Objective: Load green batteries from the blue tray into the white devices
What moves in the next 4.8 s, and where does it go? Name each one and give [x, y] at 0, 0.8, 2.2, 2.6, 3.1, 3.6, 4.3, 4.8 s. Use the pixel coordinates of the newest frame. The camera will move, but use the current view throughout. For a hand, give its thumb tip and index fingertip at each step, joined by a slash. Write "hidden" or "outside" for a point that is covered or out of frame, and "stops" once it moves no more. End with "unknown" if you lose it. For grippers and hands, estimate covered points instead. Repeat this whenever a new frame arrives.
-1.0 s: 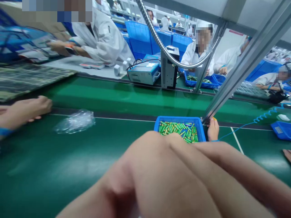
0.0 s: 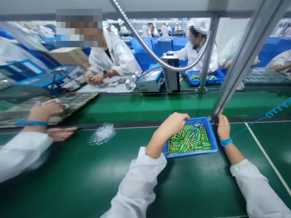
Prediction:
left hand: [187, 119]/[193, 119] [181, 131]/[184, 133] [179, 131]/[182, 132] [189, 133]/[191, 136] [191, 133]/[193, 134] [196, 135]/[199, 128] [195, 131]/[196, 129] [188, 131]/[192, 131]

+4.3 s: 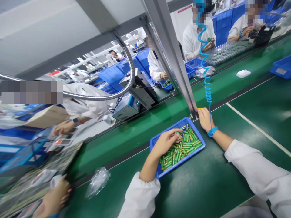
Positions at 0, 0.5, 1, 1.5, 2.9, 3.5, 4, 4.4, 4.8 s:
white plastic device: [243, 74] [243, 74] [243, 74] [243, 74] [243, 74] [243, 74] [243, 74] [243, 74] [197, 92]
left hand: [180, 134]/[182, 131] [176, 136]/[180, 135] [180, 140]/[182, 136] [181, 138]/[186, 138] [231, 199]/[237, 200] [210, 166]/[224, 170] [202, 156]/[215, 165] [203, 158]/[219, 171] [205, 161]/[220, 172]
right hand: [199, 109]/[195, 112] [198, 109]/[195, 112] [198, 109]/[195, 112] [200, 109]/[196, 111] [199, 107]/[196, 112] [200, 108]/[195, 107] [199, 108]/[196, 107] [199, 107]/[196, 106] [200, 98]/[198, 98]

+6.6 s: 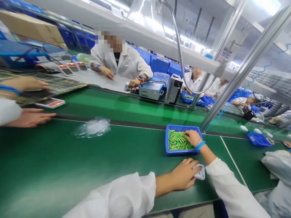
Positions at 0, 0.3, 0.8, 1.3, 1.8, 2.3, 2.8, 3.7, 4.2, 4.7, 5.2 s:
white plastic device: [199, 172] [198, 169] [200, 165] [202, 166] [202, 165] [201, 165] [199, 166] [199, 165] [200, 164] [222, 156] [234, 154]
green battery: hidden [190, 134] [202, 161] [197, 167] [199, 169] [200, 170] [237, 158] stops
green battery: hidden hidden hidden hidden hidden hidden [181, 137] [201, 166] [201, 166] [236, 157] [236, 157]
left hand: [196, 181]/[202, 168] [195, 180]/[201, 167] [192, 180]/[200, 166] [192, 179]/[200, 166] [193, 177]/[202, 164] [193, 176]/[201, 164] [195, 179]/[200, 164] [193, 176]/[201, 164] [193, 176]/[201, 164] [192, 172]/[199, 162] [192, 171]/[199, 163]
right hand: [186, 136]/[184, 135] [192, 136]/[188, 134] [205, 157]/[204, 156] [203, 163]/[200, 161] [203, 164]/[200, 165] [204, 161]/[200, 159] [183, 138]/[180, 138] [203, 170]/[201, 170] [203, 173]/[200, 169] [219, 163]/[219, 158] [215, 144]/[218, 139]

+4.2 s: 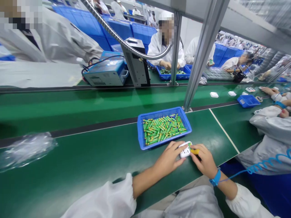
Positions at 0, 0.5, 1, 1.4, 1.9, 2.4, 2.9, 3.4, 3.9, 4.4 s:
white plastic device: [186, 150] [211, 131] [224, 124] stops
white plastic device: [214, 94] [214, 94] [214, 94] [203, 92] [201, 98] [201, 129] [200, 133] [187, 149] [185, 149] [183, 149]
white plastic device: [232, 93] [232, 93] [232, 93] [232, 93] [232, 93] [232, 93] [232, 93] [232, 93] [210, 95] [202, 103]
green battery: [190, 147] [226, 126] [226, 126] [226, 126] [226, 126] [226, 126] [226, 126] [226, 126] [226, 126] hidden
left hand: [183, 158]/[189, 146] [181, 155]/[187, 144] [180, 155]/[187, 146] [177, 158]/[185, 146] [177, 157]/[184, 147] [178, 154]/[189, 144] [182, 157]/[195, 148] [177, 161]/[185, 159] unknown
right hand: [192, 154]/[188, 152] [209, 137]/[209, 132] [204, 118]/[208, 112] [198, 97]/[205, 94] [197, 103]/[203, 97] [191, 141]/[193, 126] [195, 134]/[191, 134] [192, 114]/[193, 108] [207, 93]/[211, 92] [201, 103]/[207, 99]

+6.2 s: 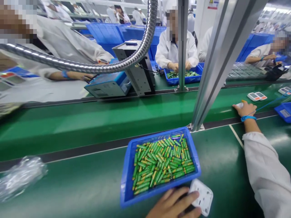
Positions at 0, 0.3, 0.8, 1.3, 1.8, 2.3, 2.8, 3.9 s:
white plastic device: [201, 196] [201, 192] [201, 186] stops
white plastic device: [239, 106] [231, 117] [222, 162] [221, 168] [219, 175] [217, 183] [217, 183] hidden
green battery: hidden hidden hidden hidden [180, 155] [192, 209] outside outside
left hand: outside/[200, 212] outside/[201, 207] outside/[203, 208] outside outside/[186, 217] outside/[183, 216] outside/[181, 216] outside/[183, 212]
right hand: [234, 105]/[243, 102] [223, 119]/[231, 111] [222, 153]/[222, 150] [178, 164]/[175, 164] [176, 169]/[169, 161] outside/[191, 212] outside [180, 205]/[178, 196]

